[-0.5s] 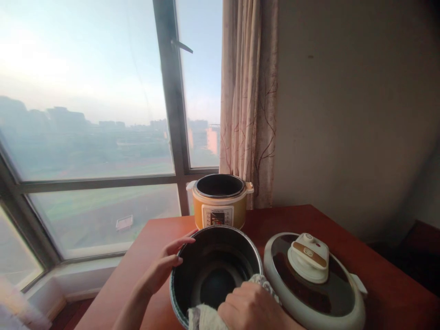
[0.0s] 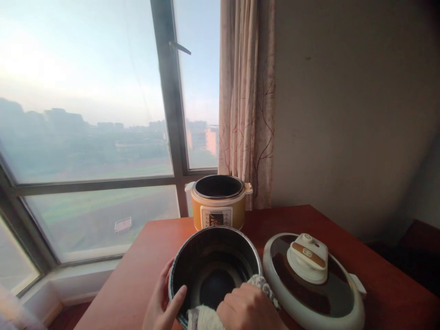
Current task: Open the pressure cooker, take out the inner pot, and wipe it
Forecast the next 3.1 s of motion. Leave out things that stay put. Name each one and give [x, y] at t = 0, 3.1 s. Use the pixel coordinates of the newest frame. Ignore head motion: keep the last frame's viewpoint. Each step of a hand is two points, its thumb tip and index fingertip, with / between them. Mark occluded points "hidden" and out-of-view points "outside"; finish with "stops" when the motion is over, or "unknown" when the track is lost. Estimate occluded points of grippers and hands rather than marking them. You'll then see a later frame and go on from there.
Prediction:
grey-white wiping cloth: [212, 318] [241, 312]
left hand: [181, 279]/[174, 258] [211, 321]/[215, 327]
right hand: [221, 304]/[228, 321] [265, 275]/[258, 266]

